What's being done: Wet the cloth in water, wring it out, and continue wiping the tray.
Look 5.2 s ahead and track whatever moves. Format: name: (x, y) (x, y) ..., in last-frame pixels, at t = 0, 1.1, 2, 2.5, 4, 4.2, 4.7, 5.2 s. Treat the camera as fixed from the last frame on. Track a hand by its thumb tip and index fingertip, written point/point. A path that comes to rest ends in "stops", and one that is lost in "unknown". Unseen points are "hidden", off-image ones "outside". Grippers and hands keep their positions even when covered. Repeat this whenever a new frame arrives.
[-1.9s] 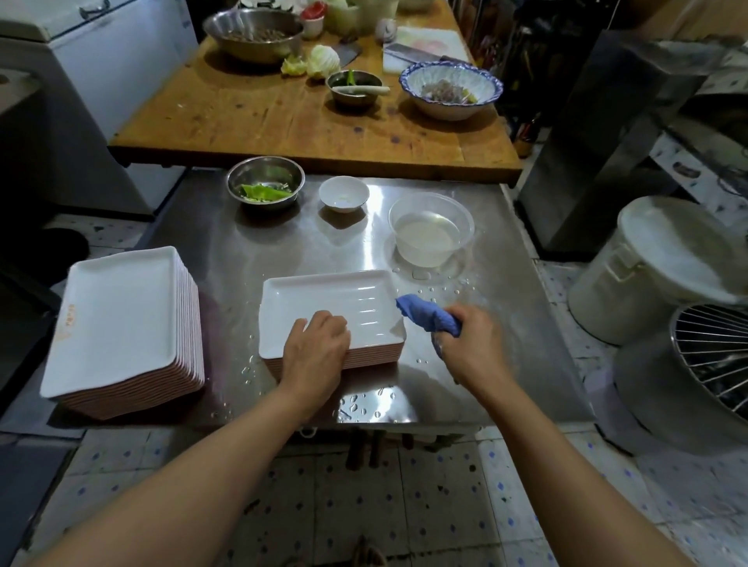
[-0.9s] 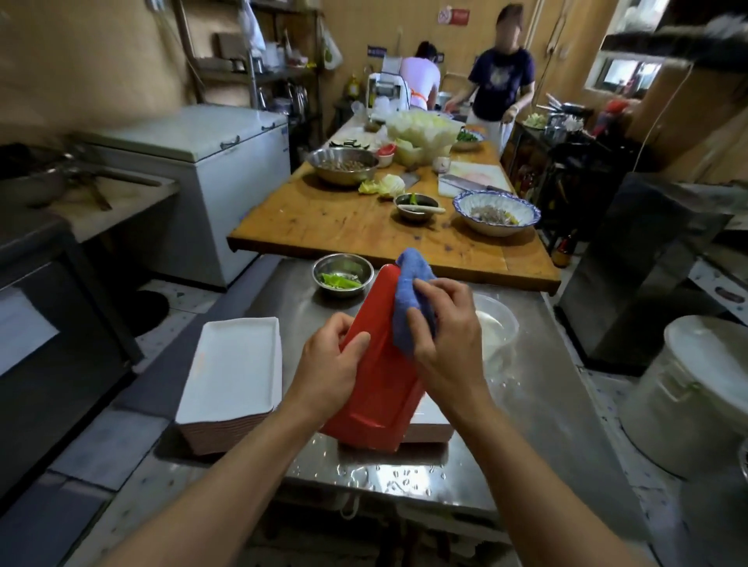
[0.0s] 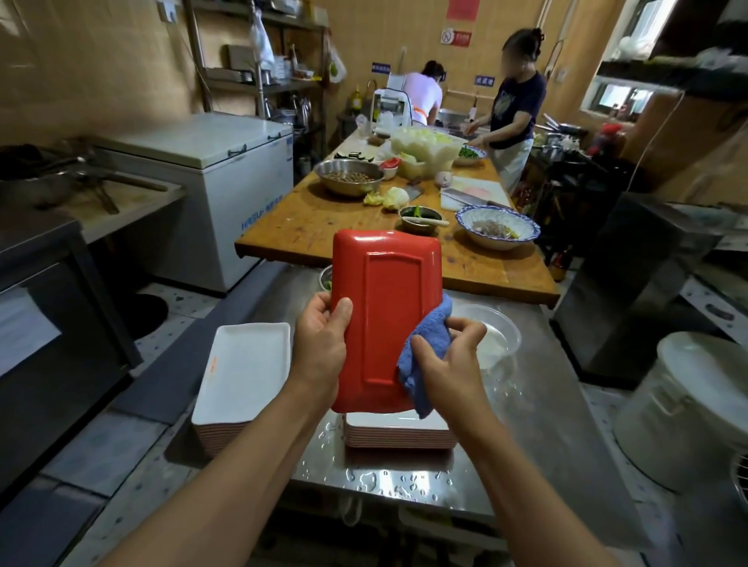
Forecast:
blue cloth: (425, 348) (454, 317) (351, 340) (371, 329) (358, 365) (375, 367) (368, 367) (410, 373)
red and white rectangular tray: (387, 321) (383, 332) (379, 338) (293, 339) (245, 367) stops
left hand: (345, 295)/(352, 296) (358, 319)/(360, 282) (338, 318)/(347, 322) (248, 323)/(248, 319) (265, 418)/(260, 385) (292, 402)/(278, 383) (350, 409)/(338, 380) (345, 417)/(351, 382)
right hand: (412, 334)/(442, 321) (447, 321)/(454, 299) (339, 361)/(343, 324) (374, 333)/(367, 336) (362, 356)/(356, 353) (379, 359)/(374, 356) (372, 373)/(371, 367) (407, 382)/(406, 376)

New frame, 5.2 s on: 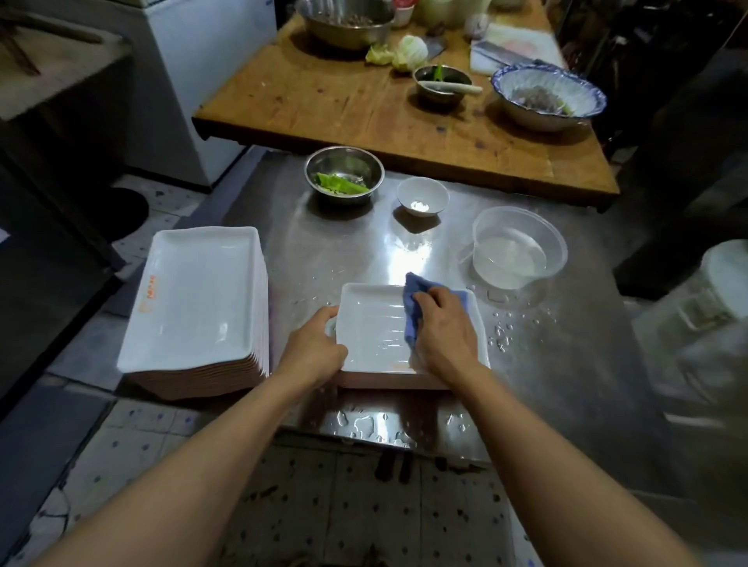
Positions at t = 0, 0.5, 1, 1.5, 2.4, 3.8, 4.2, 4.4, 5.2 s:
blue cloth: (421, 302) (453, 345) (355, 343) (357, 335) (509, 366) (414, 216) (415, 204) (414, 223) (516, 306)
red and white rectangular tray: (407, 329) (407, 329) (407, 329) (407, 329) (421, 334) (355, 328) (312, 327) (330, 275) (374, 306)
left hand: (335, 355)/(344, 311) (334, 356)/(343, 312) (338, 346)/(338, 306) (335, 344)/(338, 305) (378, 347)/(366, 313) (326, 266)/(326, 282) (249, 250)/(267, 260) (250, 220)/(263, 228) (339, 261)/(339, 167)
right hand: (417, 313)/(415, 304) (460, 365)/(448, 355) (363, 349)/(359, 354) (358, 348)/(350, 329) (527, 382)/(509, 377) (426, 246)/(427, 172) (428, 193)/(388, 165) (415, 220)/(432, 204) (483, 327)/(521, 240)

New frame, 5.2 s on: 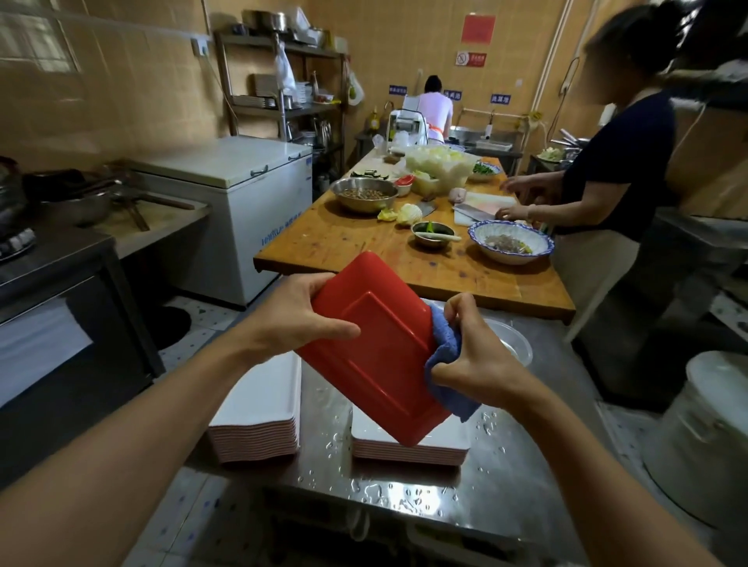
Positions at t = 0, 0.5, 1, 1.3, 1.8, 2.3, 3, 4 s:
blue cloth: (445, 357) (383, 308) (425, 344) (412, 348) (322, 346) (363, 353) (347, 368) (374, 390)
red and white rectangular tray: (376, 347) (374, 346) (353, 324) (362, 335) (352, 355) (297, 374) (249, 362) (258, 372)
left hand: (362, 332)/(363, 295) (350, 338)/(340, 296) (320, 320)/(316, 304) (339, 324)/(337, 327) (311, 338)/(326, 351) (258, 355)/(268, 361) (247, 378)/(258, 368) (273, 423)/(266, 390)
right hand: (431, 368)/(444, 325) (384, 310)/(390, 292) (419, 352)/(422, 310) (403, 377)/(411, 334) (309, 358)/(318, 315) (364, 346)/(361, 344) (348, 350)/(346, 346) (378, 374)/(372, 373)

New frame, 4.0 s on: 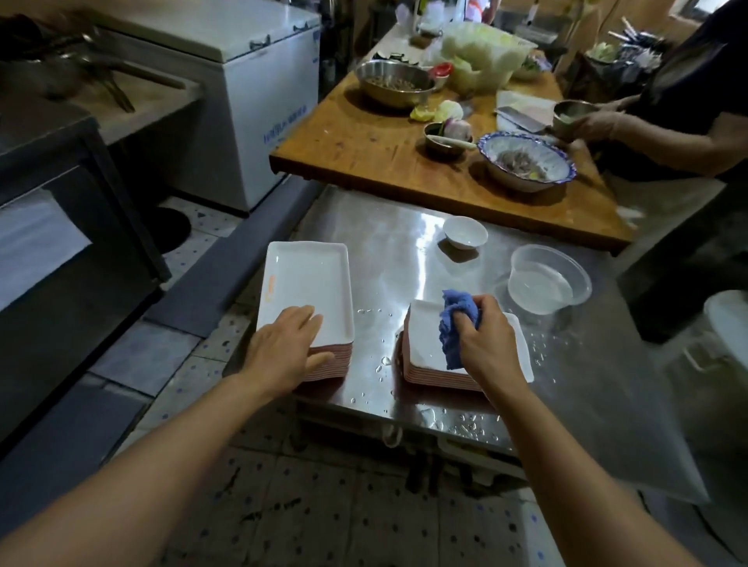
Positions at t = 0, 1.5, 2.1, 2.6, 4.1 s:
blue cloth: (456, 324) (430, 315) (429, 354) (494, 355) (565, 372)
left hand: (331, 349)/(318, 313) (409, 347)/(413, 332) (403, 344)/(411, 320) (408, 343)/(415, 325) (479, 362)/(466, 345)
right hand: (460, 306)/(455, 305) (435, 321)/(424, 307) (437, 365)/(428, 370) (510, 356)/(501, 352) (570, 366)/(567, 358)

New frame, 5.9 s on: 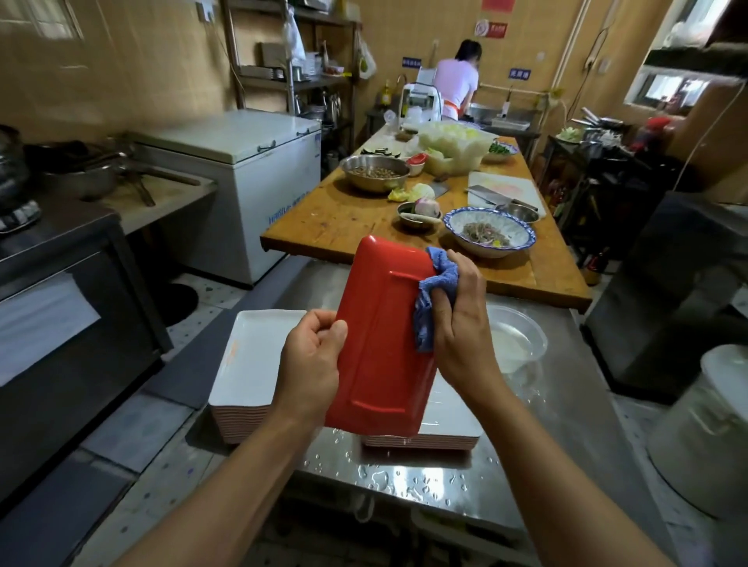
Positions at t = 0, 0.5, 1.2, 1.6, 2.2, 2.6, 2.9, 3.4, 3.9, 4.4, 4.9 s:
blue cloth: (434, 295) (442, 325) (431, 302) (454, 317) (451, 331) (354, 334) (383, 308) (405, 334) (379, 353) (374, 367) (382, 371)
red and white rectangular tray: (383, 337) (402, 319) (423, 350) (387, 327) (389, 321) (390, 328) (341, 334) (318, 340) (258, 329) (252, 370) (263, 356)
left hand: (338, 315)/(349, 318) (356, 321)/(366, 314) (408, 326)/(410, 275) (355, 317)/(357, 273) (362, 312)/(360, 305) (344, 309)/(362, 314) (313, 316)/(319, 314) (270, 325)/(273, 322) (256, 343)/(252, 339) (236, 435)/(246, 419) (276, 407)/(268, 381)
right hand: (432, 283)/(444, 254) (424, 322)/(458, 283) (423, 300)/(416, 248) (453, 307)/(439, 273) (448, 352)/(450, 304) (343, 349)/(341, 303) (380, 316)/(385, 276) (409, 305)/(400, 308) (382, 329)/(376, 327) (378, 342)/(370, 340) (384, 347)/(382, 346)

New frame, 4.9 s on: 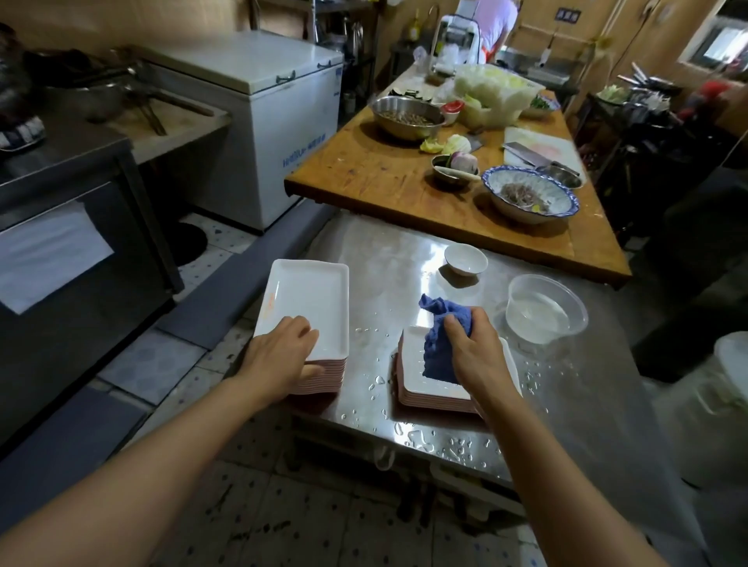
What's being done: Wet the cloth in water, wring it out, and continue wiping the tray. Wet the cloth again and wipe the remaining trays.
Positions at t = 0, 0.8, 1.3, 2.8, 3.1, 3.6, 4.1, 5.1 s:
blue cloth: (443, 337) (490, 344) (590, 317) (564, 283) (573, 279) (567, 285) (559, 289) (571, 274)
left hand: (321, 363)/(311, 335) (474, 306)/(512, 350) (593, 285)/(588, 308) (569, 279)/(557, 279) (566, 273)/(577, 282) (571, 289)/(567, 287) (544, 289)/(554, 279) (580, 272)/(582, 284)
right hand: (448, 313)/(444, 311) (497, 340)/(505, 320) (586, 298)/(592, 317) (569, 278)/(567, 277) (573, 276)/(571, 256) (567, 264)/(574, 280) (560, 284)/(561, 288) (577, 265)/(565, 262)

